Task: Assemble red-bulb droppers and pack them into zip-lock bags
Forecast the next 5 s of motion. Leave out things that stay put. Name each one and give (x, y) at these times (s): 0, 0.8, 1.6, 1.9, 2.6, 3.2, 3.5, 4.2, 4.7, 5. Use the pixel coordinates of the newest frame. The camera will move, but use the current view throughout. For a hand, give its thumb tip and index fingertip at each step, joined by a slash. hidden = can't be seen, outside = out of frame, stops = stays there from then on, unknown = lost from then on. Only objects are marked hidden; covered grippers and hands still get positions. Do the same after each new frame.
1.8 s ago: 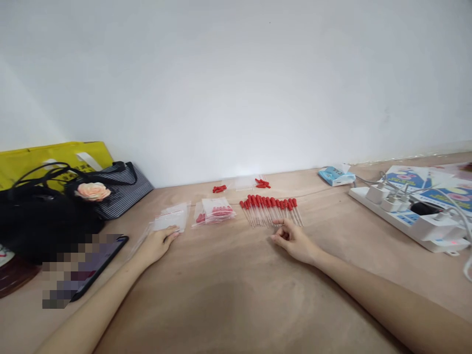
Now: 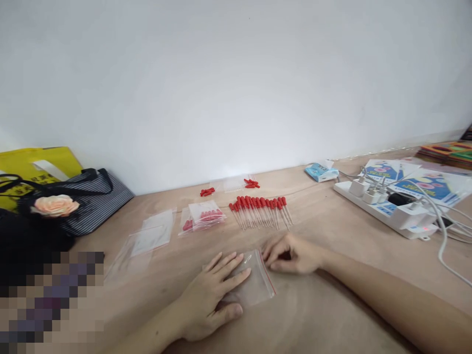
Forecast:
clear zip-lock bag: (247, 280) (250, 269) (248, 264) (249, 266) (249, 265) (249, 265) (249, 265) (250, 265) (248, 262) (248, 262)
red-bulb dropper: (287, 209) (293, 202) (257, 246) (247, 264) stops
red-bulb dropper: hidden (282, 211) (282, 211) (282, 211) (284, 211) (290, 213) (278, 234) (281, 229) (260, 251) (248, 259)
left hand: (246, 317)/(254, 275) (229, 290)/(238, 267) (228, 292)/(236, 258) (229, 291)/(236, 260) (229, 290)/(237, 264) (229, 291)/(237, 264) (230, 290)/(236, 260) stops
right hand: (272, 267)/(267, 271) (288, 191)/(287, 192) (269, 237)/(273, 235) (264, 256)/(264, 255) (279, 201)/(283, 203) (292, 197)/(290, 198) (282, 214)/(281, 213) (288, 210)/(289, 212) (269, 246)/(270, 242) (263, 256)/(260, 260)

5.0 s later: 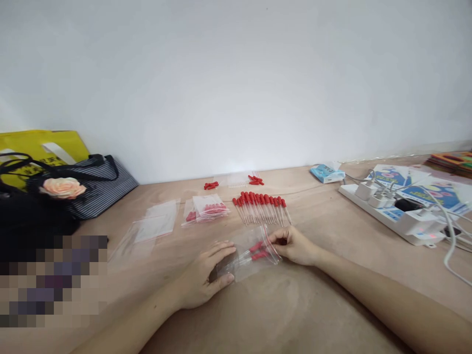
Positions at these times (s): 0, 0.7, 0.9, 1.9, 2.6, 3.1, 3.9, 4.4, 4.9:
red-bulb dropper: (286, 210) (289, 209) (291, 205) (254, 245) stops
red-bulb dropper: hidden (281, 210) (281, 210) (281, 210) (281, 210) (285, 212) (291, 216) (280, 223) (264, 235)
right hand: (266, 250)/(262, 254) (285, 206)/(285, 204) (291, 202)/(290, 198) (267, 240)/(262, 241) (281, 201)/(281, 202) unknown

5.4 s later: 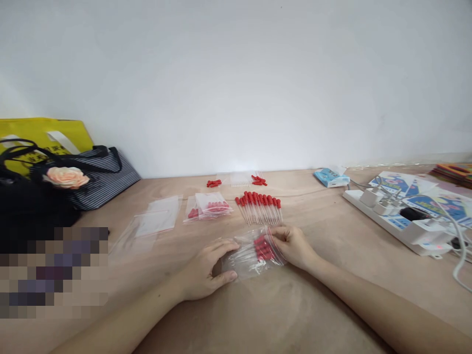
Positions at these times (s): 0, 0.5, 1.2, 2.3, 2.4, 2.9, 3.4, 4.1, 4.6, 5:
clear zip-lock bag: (254, 253) (254, 253) (255, 253) (255, 252) (255, 252) (256, 253) (254, 251) (254, 249) (250, 253) (238, 258)
red-bulb dropper: (257, 254) (257, 254) (257, 254) (257, 254) (257, 254) (257, 254) (257, 254) (260, 251) (262, 257) (246, 260)
red-bulb dropper: (255, 249) (255, 249) (255, 249) (255, 249) (255, 249) (255, 249) (255, 249) (258, 246) (258, 253) (242, 257)
red-bulb dropper: (254, 244) (254, 244) (254, 244) (254, 244) (254, 244) (254, 244) (254, 244) (254, 243) (251, 248) (236, 253)
red-bulb dropper: (280, 211) (280, 211) (292, 217) (284, 219) (280, 222) (269, 231) (253, 241) (251, 239) (249, 244) (232, 248)
left hand: (235, 275)/(241, 249) (234, 275)/(240, 249) (235, 274)/(240, 251) (236, 274)/(242, 252) (236, 274)/(242, 252) (236, 274)/(242, 251) (237, 273)/(243, 248) (234, 269)/(243, 250) (253, 251)/(248, 224) (246, 247)/(246, 239)
right hand: (265, 238)/(264, 243) (281, 200)/(281, 201) (301, 202)/(303, 208) (293, 209)/(297, 213) (290, 211)/(294, 215) (280, 222)/(283, 222) (262, 229)/(264, 235) (271, 233)/(274, 234) (270, 244)/(275, 246) (268, 243)/(273, 246)

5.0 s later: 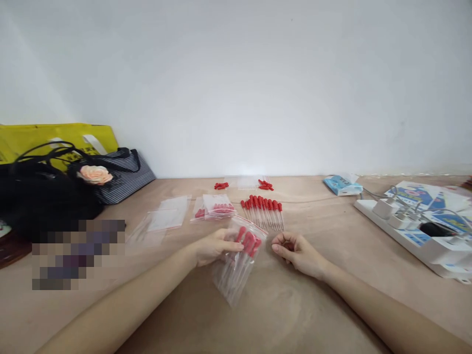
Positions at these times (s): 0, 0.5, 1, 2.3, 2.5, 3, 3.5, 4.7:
clear zip-lock bag: (238, 259) (169, 205) (191, 206) stops
clear zip-lock bag: (143, 233) (143, 233) (143, 233) (252, 252) (256, 253) (248, 252) (255, 252) (256, 250)
red-bulb dropper: (282, 214) (282, 214) (282, 214) (282, 214) (282, 214) (282, 214) (282, 214) (283, 229)
left hand: (247, 249)/(249, 242) (186, 208)/(184, 200) (185, 206)/(191, 200) (244, 280)/(258, 256) (243, 280)/(257, 257) (233, 275)/(244, 251) (237, 274)/(246, 251) (236, 272)/(246, 244)
right hand: (270, 247)/(275, 250) (269, 249)/(274, 254) (269, 251)/(274, 254) (273, 273)/(271, 266) (275, 285)/(267, 268) (282, 283)/(263, 253) (281, 213)/(282, 217) (295, 217)/(297, 220)

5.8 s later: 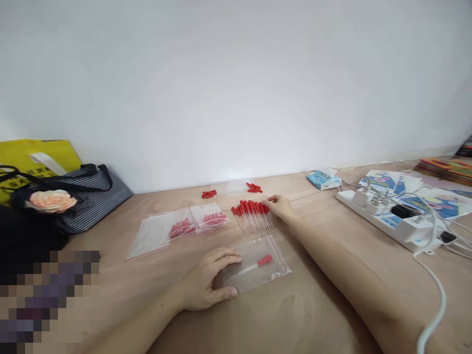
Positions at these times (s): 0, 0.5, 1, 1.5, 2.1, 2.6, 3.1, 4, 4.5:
red-bulb dropper: (270, 213) (270, 213) (273, 214) (291, 231) (264, 256) (260, 265) stops
red-bulb dropper: hidden hidden hidden (272, 215) (272, 215) (272, 215) (273, 221) (276, 238) (260, 257)
right hand: (264, 202)/(266, 203) (266, 204)/(268, 206) (269, 202)/(269, 207) (297, 215)/(298, 213) (274, 248)/(276, 244) (277, 218)/(278, 219) unknown

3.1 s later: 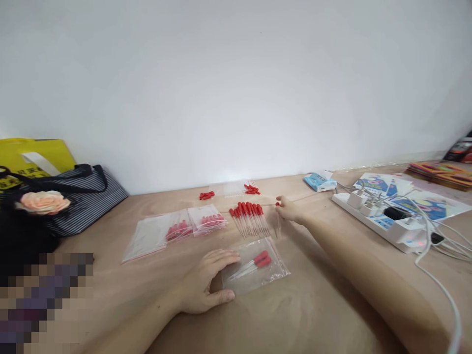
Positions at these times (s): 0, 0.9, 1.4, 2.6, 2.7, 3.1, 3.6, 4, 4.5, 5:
red-bulb dropper: (271, 224) (274, 241) (258, 260) stops
red-bulb dropper: (264, 218) (264, 218) (264, 218) (290, 228) (287, 229) (260, 256) (256, 259) stops
red-bulb dropper: hidden hidden hidden (265, 220) (265, 220) (265, 220) (265, 220) (265, 220) (264, 220) (293, 226)

